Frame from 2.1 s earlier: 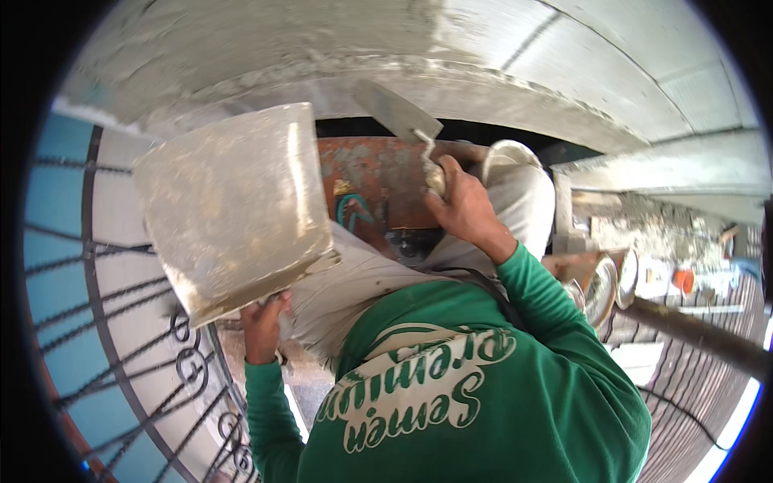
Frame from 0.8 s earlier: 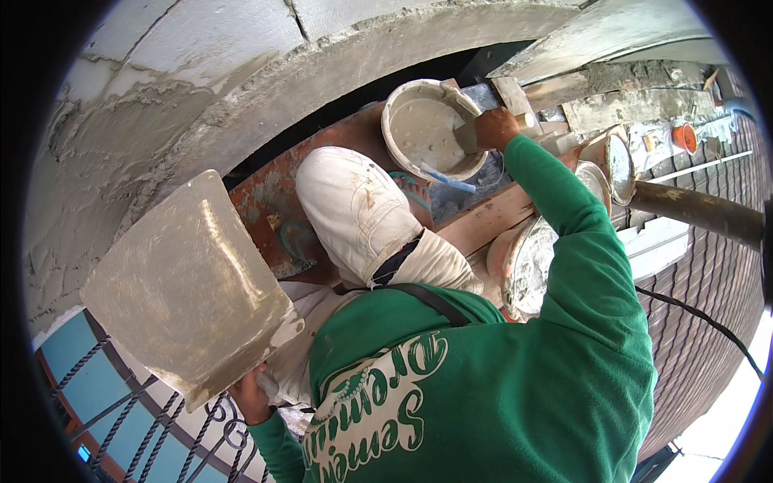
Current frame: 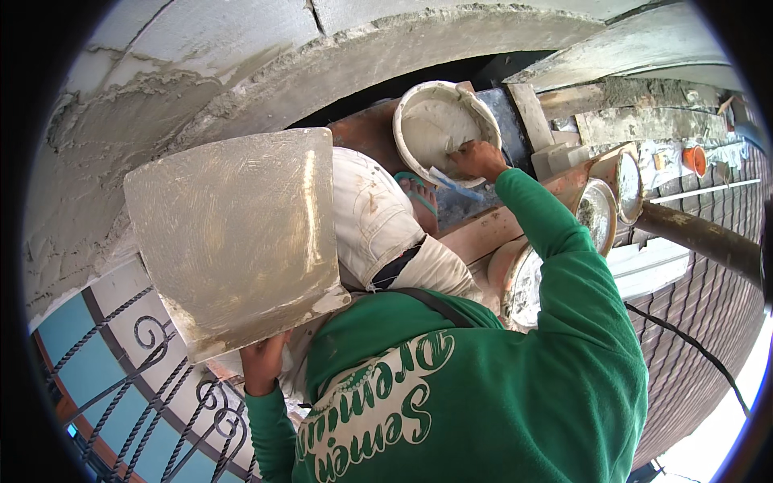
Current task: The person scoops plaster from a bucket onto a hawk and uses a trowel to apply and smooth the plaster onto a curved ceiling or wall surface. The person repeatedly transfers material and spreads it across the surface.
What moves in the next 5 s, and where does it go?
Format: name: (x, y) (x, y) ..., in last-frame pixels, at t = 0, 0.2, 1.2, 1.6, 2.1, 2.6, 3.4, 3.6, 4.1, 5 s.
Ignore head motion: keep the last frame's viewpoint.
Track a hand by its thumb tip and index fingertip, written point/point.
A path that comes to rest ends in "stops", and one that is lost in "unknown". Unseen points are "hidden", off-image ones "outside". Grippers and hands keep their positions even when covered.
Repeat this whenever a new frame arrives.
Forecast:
square metal plastering hawk: (239, 239) (264, 215) (334, 177) (375, 144) (363, 157) (242, 233) (163, 237) (188, 246) (178, 250) (228, 228)
wooden-handled trowel: (447, 157) (449, 152) (480, 120) (500, 105) (447, 120) (335, 132) (330, 43) (153, 112) (279, 70) (281, 108)
left hand: (282, 326)/(278, 313) (302, 308)/(304, 304) (372, 265)/(364, 253) (407, 224)/(407, 223) (389, 276)/(391, 252) (310, 347)/(304, 327) (249, 336)/(237, 305) (260, 345)/(250, 319) (250, 335)/(241, 315) (284, 322)/(283, 308)
right hand: (453, 155)/(464, 154) (456, 151)/(464, 149) (512, 137)/(517, 146) (560, 141)/(565, 159) (530, 155)/(535, 132) (427, 137)/(409, 108) (406, 102)/(409, 67) (295, 104)/(333, 144) (382, 104)/(408, 101) (360, 103)/(343, 74)

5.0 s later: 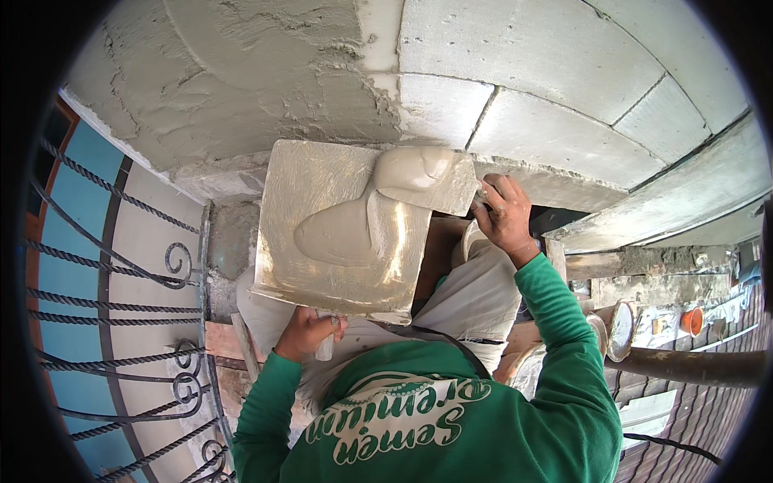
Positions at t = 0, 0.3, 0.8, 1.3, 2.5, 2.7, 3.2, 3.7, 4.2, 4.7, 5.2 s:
square metal plastering hawk: (344, 229) (335, 242) (333, 242) (333, 242) (331, 243) (333, 243) (334, 242) (332, 240) (329, 245) (336, 218) (360, 204)
wooden-handled trowel: (430, 179) (452, 159) (459, 118) (510, 20) (445, 129) (446, 104) (440, 58) (440, 76) (500, 25) (430, 227) (411, 217)
left hand: (340, 322)/(344, 311) (335, 324)/(339, 317) (334, 321)/(336, 307) (333, 320)/(334, 306) (335, 318)/(336, 305) (335, 318)/(338, 307) (339, 318)/(338, 303) (335, 315)/(336, 301) (330, 322)/(332, 309) (343, 302)/(344, 288) (356, 304)/(357, 295)
right hand: (474, 201)/(476, 180) (483, 190)/(489, 173) (498, 158)/(506, 146) (555, 79)/(552, 76) (493, 154)/(498, 141) (497, 137)/(503, 123) (473, 117)/(485, 115) (474, 132)/(486, 125) (533, 82)/(528, 91) (479, 261)/(473, 235) (457, 236)/(455, 212)

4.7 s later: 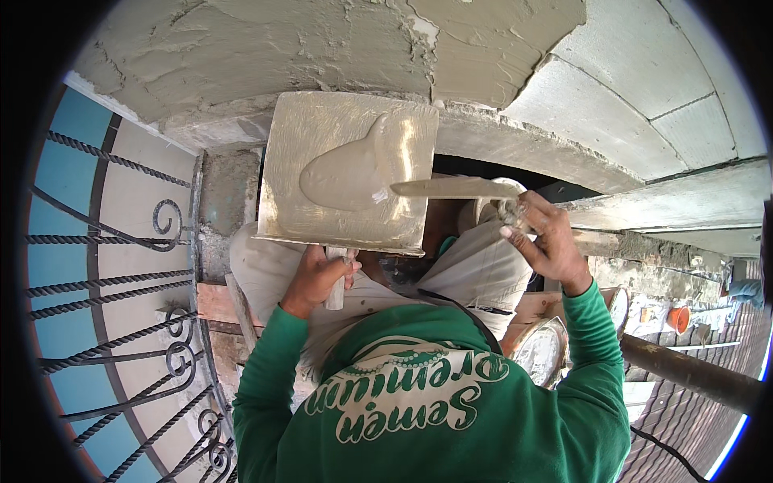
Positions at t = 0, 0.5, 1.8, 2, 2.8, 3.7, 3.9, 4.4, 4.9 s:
square metal plastering hawk: (348, 170) (376, 157) (392, 189) (397, 189) (381, 196) (385, 183) (387, 164) (389, 124) (410, 132)
wooden-handled trowel: (457, 190) (433, 176) (562, 82) (585, 60) (527, 90) (647, 58) (610, 90) (412, 186) (474, 155)
left hand: (351, 265)/(353, 248) (365, 267)/(367, 257) (373, 271)/(375, 262) (377, 267)/(377, 265) (367, 275)/(368, 269) (366, 271)/(369, 266) (372, 260)/(373, 256) (377, 243)/(377, 222) (361, 249)/(377, 223)
right hand: (505, 233)/(503, 205) (480, 201)/(482, 176) (588, 134)/(595, 127) (609, 120)/(613, 115) (564, 139)/(569, 125) (655, 111)/(641, 113) (599, 168)/(602, 147) (480, 220)/(491, 193) (538, 199)/(557, 163)

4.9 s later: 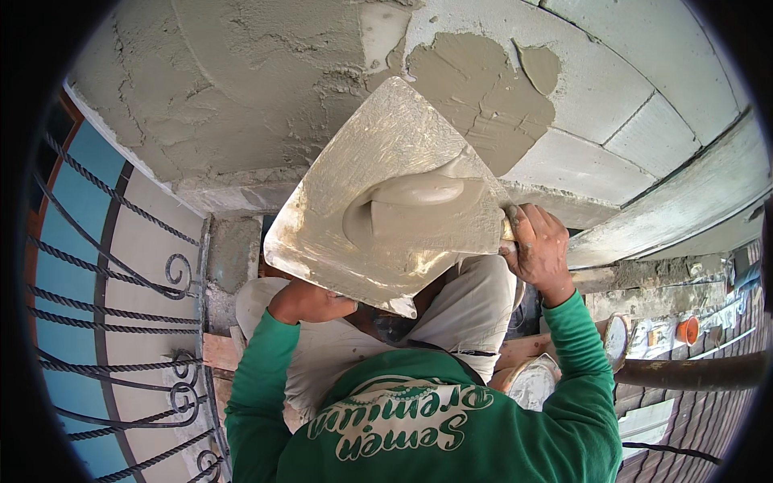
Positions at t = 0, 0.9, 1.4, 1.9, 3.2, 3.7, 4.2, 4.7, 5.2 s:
square metal plastering hawk: (384, 199) (352, 237) (343, 233) (316, 237) (357, 238) (381, 204) (386, 222) (349, 229) (341, 231)
wooden-handled trowel: (437, 214) (490, 14) outside (447, 55) (598, 62) (394, 268) (439, 174) (586, 92) (552, 104)
left hand: (348, 303)/(361, 280) (336, 320)/(340, 292) (329, 315)/(332, 291) (316, 315)/(319, 306) (339, 315)/(342, 311) (373, 299)/(370, 295) (354, 314)/(366, 292) (335, 313)/(341, 300) (329, 313)/(333, 301)
right hand: (498, 244)/(510, 208) (528, 93)/(537, 93) (594, 65)/(575, 80) (459, 121)/(467, 131) (601, 123)/(589, 133) (453, 296)/(450, 264) (494, 217)/(501, 183) (571, 156)/(572, 154) (577, 149)/(590, 154)

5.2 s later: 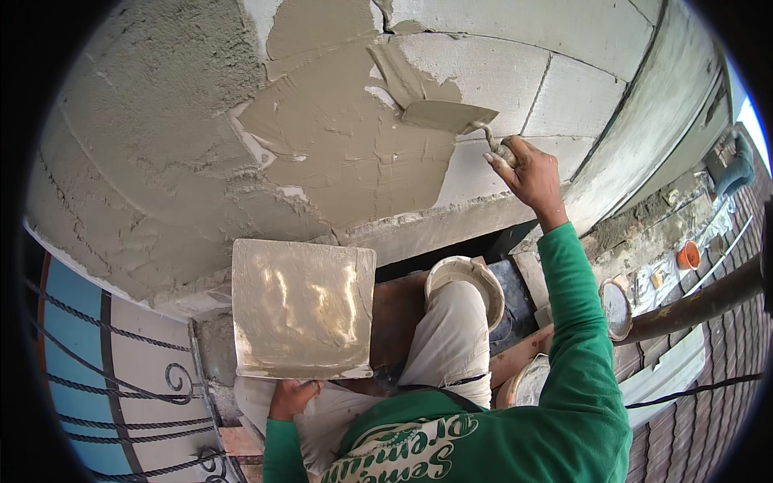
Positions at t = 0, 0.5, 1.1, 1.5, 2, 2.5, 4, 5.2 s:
square metal plastering hawk: (303, 308) (315, 310) (276, 326) (269, 313) (289, 314) (307, 307) (441, 294) (396, 280)
wooden-handled trowel: (453, 117) (462, 23) (536, 133) (498, 273) (482, 277) (474, 311) (508, 259) (474, 258)
left hand: (317, 384)/(318, 372) (325, 384)/(326, 372) (298, 402)/(294, 384) (286, 394)/(281, 378) (304, 401)/(297, 387) (321, 395)/(316, 381) (457, 346)/(454, 349) (393, 372)/(397, 348)
right hand: (492, 151)/(509, 149) (508, 71)/(527, 69) (536, 165)/(531, 181) (520, 281)/(526, 279) (493, 301)/(493, 295) (480, 318)/(485, 314) (551, 256)/(558, 262) (506, 258)/(499, 240)

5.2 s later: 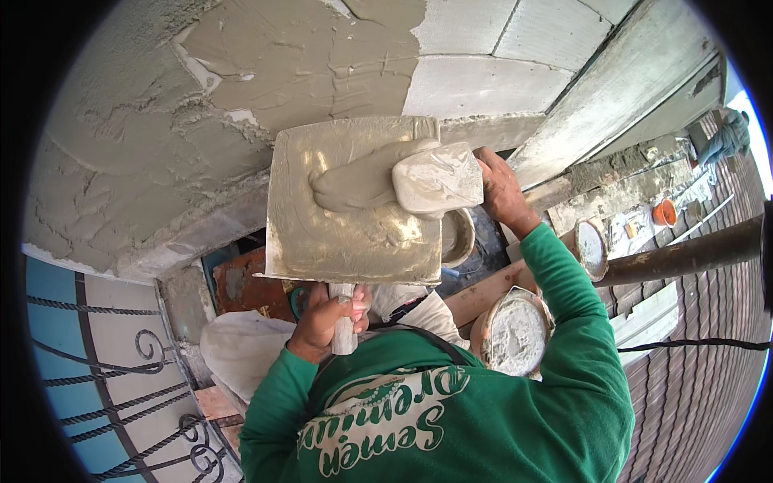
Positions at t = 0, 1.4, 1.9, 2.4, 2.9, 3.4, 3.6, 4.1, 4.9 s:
square metal plastering hawk: (354, 200) (360, 213) (357, 219) (353, 226) (337, 220) (316, 224) (297, 232) (263, 238) (275, 237)
wooden-handled trowel: (441, 180) (474, 185) (456, 142) (428, 199) (412, 215) (476, 157) (540, 122) (537, 119) (544, 81)
left hand: (356, 304)/(359, 277) (356, 298)/(360, 278) (346, 305)/(353, 281) (344, 306)/(351, 286) (341, 305)/(343, 283) (305, 320)/(314, 287) (281, 322)/(292, 299) (255, 323)/(266, 316) (270, 316)/(280, 302)
right hand: (475, 181)/(467, 160) (516, 197)/(519, 205) (501, 177)/(489, 184) (471, 217)/(465, 229) (449, 248)/(443, 269) (468, 216)/(451, 216) (512, 155)/(500, 153) (516, 131)/(508, 134) (531, 85)/(530, 97)

